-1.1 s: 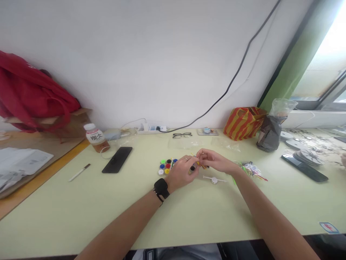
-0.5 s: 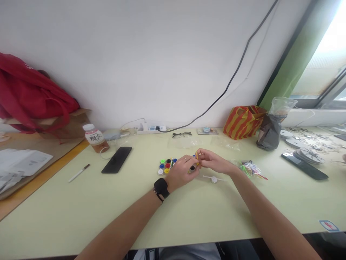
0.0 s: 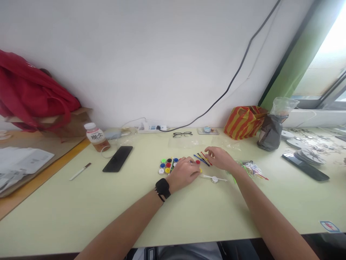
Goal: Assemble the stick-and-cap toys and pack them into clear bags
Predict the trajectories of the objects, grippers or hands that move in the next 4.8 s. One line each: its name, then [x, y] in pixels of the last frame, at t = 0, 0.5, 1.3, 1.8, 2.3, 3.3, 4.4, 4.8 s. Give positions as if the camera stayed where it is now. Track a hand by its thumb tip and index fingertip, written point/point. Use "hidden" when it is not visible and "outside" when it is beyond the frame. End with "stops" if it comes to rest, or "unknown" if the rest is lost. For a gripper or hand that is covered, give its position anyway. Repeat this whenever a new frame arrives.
yellow plastic stick: [203, 157] [203, 157] [203, 157] [203, 157] [201, 155] [209, 173] stops
white plastic stick: [215, 178] [214, 179] [200, 157] [205, 150] hidden hidden hidden hidden
white round cap: [215, 179] [214, 180] [199, 164] [198, 168] [196, 171] stops
green stick-and-cap toy: [233, 176] [233, 176] [233, 176] [233, 176] [233, 176] [233, 176] [210, 165] [201, 159]
blue plastic stick: [201, 160] [201, 160] [201, 160] [201, 160] [201, 160] [205, 172] stops
black plastic stick: [203, 159] [203, 159] [203, 159] [203, 159] [203, 160] [206, 171] stops
left hand: [200, 173]/[199, 176] [193, 168]/[198, 165] [200, 168]/[201, 168] [200, 172]/[197, 173] [199, 174]/[201, 171] [200, 173]/[202, 164] [204, 179]/[205, 172] [202, 168]/[203, 158]
right hand: [207, 155]/[205, 155] [215, 185]/[215, 180] [201, 166]/[201, 164] [206, 154]/[202, 152] [203, 157]/[200, 152] [221, 153]/[229, 156] [212, 165]/[214, 165] [199, 165]/[205, 160]

